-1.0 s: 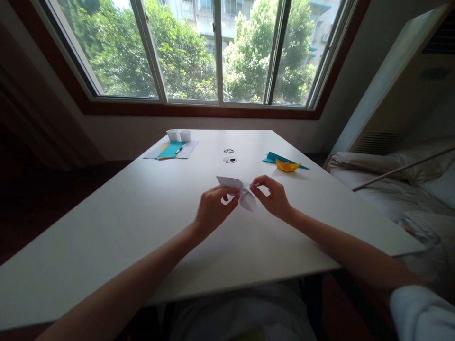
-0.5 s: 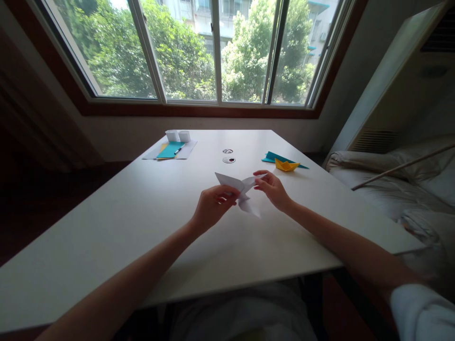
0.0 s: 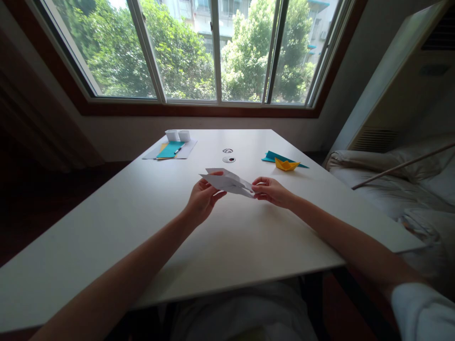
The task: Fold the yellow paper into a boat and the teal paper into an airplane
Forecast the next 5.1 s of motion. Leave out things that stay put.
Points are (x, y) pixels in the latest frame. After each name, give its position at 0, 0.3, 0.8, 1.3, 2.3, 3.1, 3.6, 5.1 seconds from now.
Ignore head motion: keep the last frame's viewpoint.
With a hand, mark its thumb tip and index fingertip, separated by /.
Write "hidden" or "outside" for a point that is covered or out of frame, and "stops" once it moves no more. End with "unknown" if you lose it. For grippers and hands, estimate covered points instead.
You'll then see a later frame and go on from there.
white origami paper: (229, 183) (233, 187) (240, 187) (240, 193) (238, 183) (237, 183) (232, 186) (222, 182)
left hand: (225, 184)/(223, 174) (229, 186)/(230, 183) (239, 190)/(227, 174) (240, 192)/(228, 175) (243, 195)/(240, 197) (236, 191)/(234, 191) (235, 190)/(223, 182) (222, 182)/(210, 178)
right hand: (252, 188)/(252, 186) (251, 189)/(247, 185) (246, 189)/(247, 192) (245, 189)/(245, 192) (243, 192)/(246, 192) (243, 194)/(241, 190) (242, 199)/(238, 192) (245, 195)/(248, 192)

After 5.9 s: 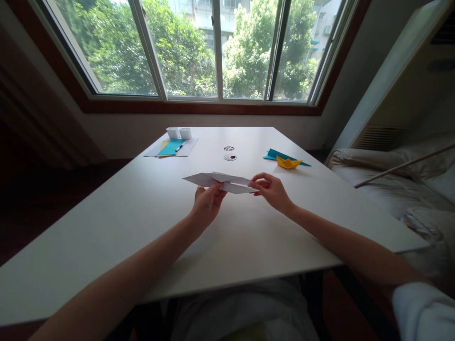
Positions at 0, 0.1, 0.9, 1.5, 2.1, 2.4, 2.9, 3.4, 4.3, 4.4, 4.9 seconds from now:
white origami paper: (223, 182) (223, 182) (223, 183) (236, 193) (242, 188) stops
left hand: (225, 182)/(215, 173) (225, 182)/(216, 173) (219, 183)/(213, 179) (239, 190)/(230, 182) (234, 187)/(223, 178) (239, 196)/(236, 191) (232, 186)/(227, 179) (240, 186)/(238, 186) (235, 185)/(240, 184) (234, 185)/(238, 185) (228, 184)/(232, 185)
right hand: (251, 185)/(252, 182) (251, 184)/(252, 182) (251, 196)/(250, 195) (245, 197)/(245, 188) (248, 187)/(252, 188) (248, 185)/(251, 188) (251, 184)/(253, 187) (247, 191)/(242, 186) (247, 190)/(249, 182) stops

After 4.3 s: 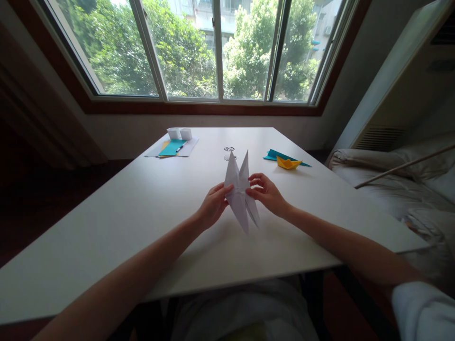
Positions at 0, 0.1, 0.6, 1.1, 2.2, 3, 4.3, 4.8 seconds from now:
white origami paper: (240, 190) (240, 190) (240, 188) (241, 189) (240, 186) (241, 186) (235, 182) (237, 187)
left hand: (235, 185)/(241, 184) (234, 185)/(239, 186) (228, 184)/(233, 185) (240, 191)/(234, 184) (233, 187)/(235, 190) (232, 186)/(233, 188) (226, 185)/(226, 184) (228, 193)/(229, 191)
right hand: (248, 190)/(250, 182) (249, 189)/(252, 179) (249, 187)/(251, 180) (249, 189)/(251, 182) (250, 193)/(250, 185) (254, 186)/(249, 182) (255, 182)/(250, 169) (253, 190)/(251, 186)

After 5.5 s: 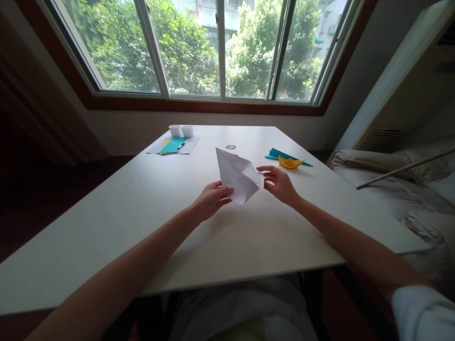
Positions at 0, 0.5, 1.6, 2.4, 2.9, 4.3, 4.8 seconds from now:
white origami paper: (239, 176) (243, 175) (243, 175) (255, 175) (253, 191) (247, 186) (250, 181)
left hand: (236, 191)/(235, 185) (239, 196)/(239, 187) (228, 189)/(229, 182) (254, 205)/(247, 171) (250, 207)/(251, 191) (242, 201)/(242, 199) (241, 199)/(241, 202)
right hand: (258, 183)/(257, 170) (258, 176)/(263, 164) (262, 186)/(258, 175) (265, 171)/(263, 171) (257, 180)/(257, 177) (256, 190)/(251, 188) (259, 180)/(257, 180)

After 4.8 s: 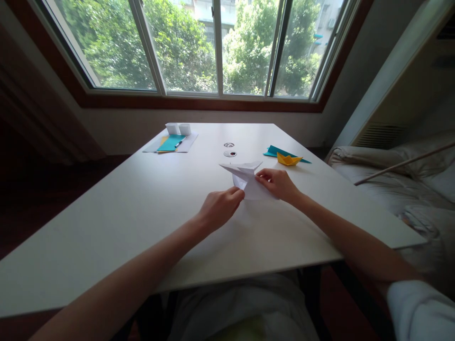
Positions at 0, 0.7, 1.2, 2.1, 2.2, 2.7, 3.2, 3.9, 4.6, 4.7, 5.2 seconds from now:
white origami paper: (248, 181) (239, 183) (240, 183) (237, 206) (238, 206) (223, 197) (214, 189) stops
yellow paper boat: (289, 160) (289, 160) (289, 160) (289, 160) (289, 160) (286, 161) (278, 158) (236, 180) (240, 191) (240, 192) (244, 198)
left hand: (240, 198)/(240, 202) (240, 205)/(241, 206) (238, 209)/(239, 210) (237, 234)/(243, 195) (236, 235)/(244, 197) (225, 220)/(233, 197) (232, 195)/(233, 190) (230, 181)/(229, 173) (239, 196)/(243, 183) (238, 196)/(244, 184) (238, 196)/(246, 188)
right hand: (257, 179)/(255, 179) (253, 186)/(252, 186) (265, 179)/(266, 181) (260, 192)/(256, 175) (269, 174)/(269, 162) (296, 161)/(295, 159) (289, 162)/(288, 160) (251, 188)/(247, 187) (249, 193)/(243, 191) (249, 192)/(243, 191) (248, 196)/(241, 195)

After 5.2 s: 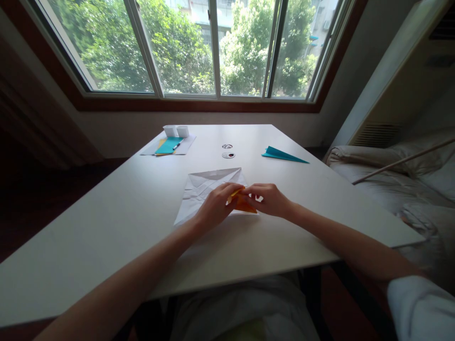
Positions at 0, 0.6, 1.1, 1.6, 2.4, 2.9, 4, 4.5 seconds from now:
yellow paper boat: (243, 201) (245, 203) (246, 205) (250, 203) (240, 190) (235, 193) (231, 184) (240, 197)
left hand: (237, 198)/(245, 190) (240, 201)/(246, 191) (237, 201)/(243, 195) (247, 211)/(251, 197) (239, 182)/(238, 194) (228, 184)/(233, 187) (221, 173)/(221, 183) (234, 183)/(233, 193)
right hand: (247, 198)/(240, 197) (248, 192)/(246, 193) (251, 203)/(251, 204) (260, 175)/(261, 178) (245, 197)/(249, 197) (249, 191)/(246, 190) (255, 189)/(248, 181) (250, 198)/(243, 193)

